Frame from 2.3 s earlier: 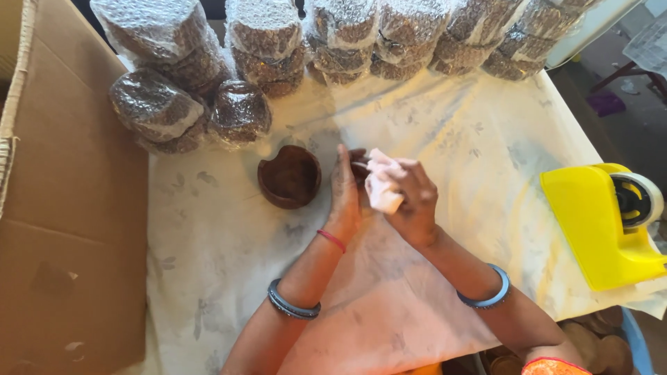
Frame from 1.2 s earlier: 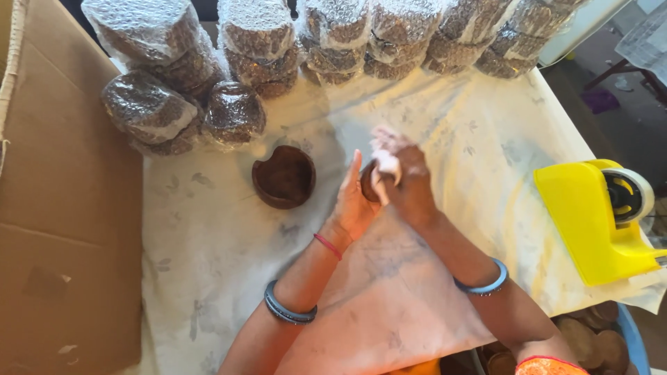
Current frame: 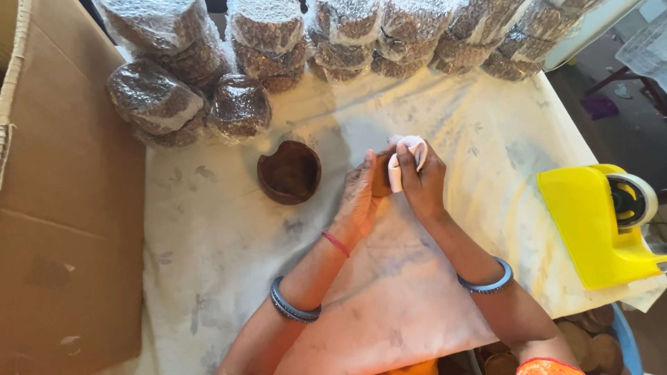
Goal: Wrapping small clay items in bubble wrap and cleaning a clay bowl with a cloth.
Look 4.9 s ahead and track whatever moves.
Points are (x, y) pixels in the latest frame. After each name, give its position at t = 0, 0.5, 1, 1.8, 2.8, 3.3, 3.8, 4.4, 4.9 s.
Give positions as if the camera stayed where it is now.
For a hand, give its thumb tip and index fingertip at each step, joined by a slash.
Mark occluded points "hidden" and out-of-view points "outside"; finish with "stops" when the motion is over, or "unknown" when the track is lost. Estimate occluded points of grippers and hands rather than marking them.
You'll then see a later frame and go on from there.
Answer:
small brown clay dish: (385, 173) (367, 171) (371, 177) (378, 187) (377, 172) (388, 165) (389, 152) (390, 157) (384, 165)
pale pink cloth: (406, 158) (386, 185) (376, 179) (389, 169) (397, 165) (415, 157) (410, 164) (414, 157) (408, 165)
left hand: (368, 161)/(388, 163) (348, 146)/(369, 142) (358, 159)/(390, 155) (362, 153)/(397, 158) (362, 153)/(381, 145) (365, 154)/(378, 168) (373, 157)/(387, 164) (380, 164)/(385, 167) (379, 161)/(380, 165)
right hand: (399, 149)/(398, 150) (369, 176)/(386, 162) (370, 180)/(373, 153) (387, 160)/(384, 143) (393, 152)/(392, 160) (404, 146)/(402, 155) (405, 148)/(399, 168) (402, 147)/(401, 159) (392, 156)/(400, 164)

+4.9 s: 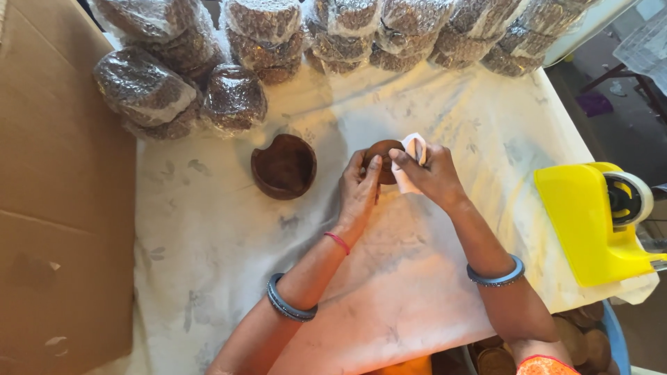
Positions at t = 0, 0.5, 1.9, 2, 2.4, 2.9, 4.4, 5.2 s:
small brown clay dish: (386, 161) (388, 155) (377, 168) (379, 169) (365, 160) (368, 158) hidden hidden
pale pink cloth: (410, 161) (412, 158) (404, 165) (418, 152) (366, 192) (369, 192) (396, 172) (391, 183)
left hand: (380, 157)/(381, 161) (380, 157)/(383, 162) (359, 148)/(382, 147) (359, 148)/(385, 146) (342, 145)/(369, 136) (347, 143)/(375, 135) (367, 151)/(398, 155) (369, 152)/(395, 162)
right hand: (394, 153)/(401, 161) (400, 147)/(400, 160) (389, 161)/(396, 165) (400, 148)/(404, 148) (368, 199)/(356, 167) (367, 198)/(359, 166) (389, 166)/(386, 135) (382, 179)/(380, 150)

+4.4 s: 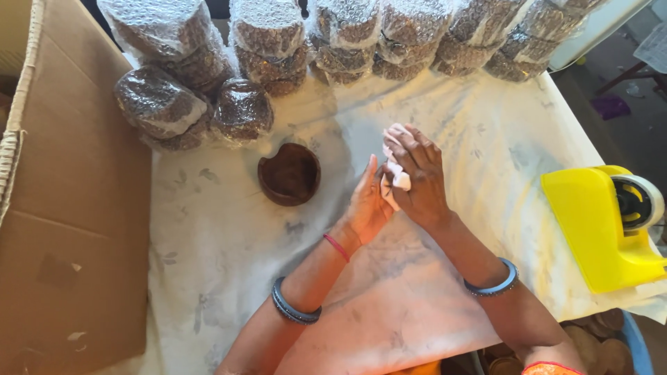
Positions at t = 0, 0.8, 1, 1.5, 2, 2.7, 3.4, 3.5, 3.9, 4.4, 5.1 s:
small brown clay dish: hidden hidden (390, 181) (390, 178) (378, 172) (386, 186) (376, 165) (380, 166) (386, 178) (362, 185) (363, 165)
pale pink cloth: (396, 176) (391, 187) (408, 170) (410, 169) (397, 198) (400, 176) (396, 189) (401, 186) (424, 165) (373, 203) (377, 207)
left hand: (369, 156)/(400, 159) (371, 157)/(397, 166) (371, 155)/(401, 164) (369, 154)/(402, 160) (352, 154)/(385, 155) (369, 160)/(402, 166) (364, 154)/(377, 140) (361, 154)/(379, 142) (363, 159)/(395, 156) (340, 152)/(371, 145) (328, 150)/(356, 138)
right hand: (389, 170)/(385, 141) (383, 183)/(380, 155) (395, 167)/(396, 144) (398, 162)/(400, 148) (382, 186)/(390, 178) (395, 163)/(393, 142) (390, 161)/(388, 173) (393, 161)/(393, 171) (414, 151)/(419, 148) (363, 199)/(352, 172) (368, 204)/(357, 182)

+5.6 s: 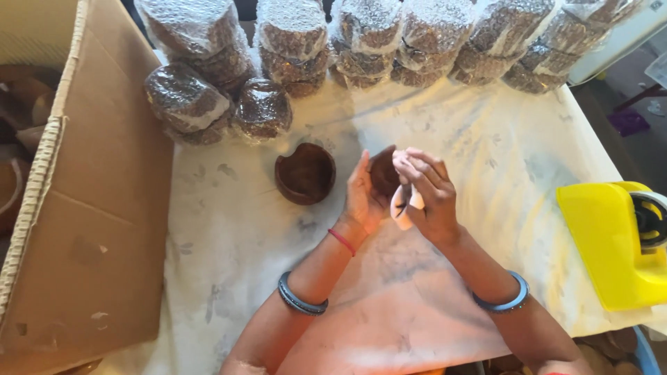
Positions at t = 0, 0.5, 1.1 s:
right hand: (399, 194)/(392, 167) (392, 180)/(400, 142) (411, 169)/(406, 160)

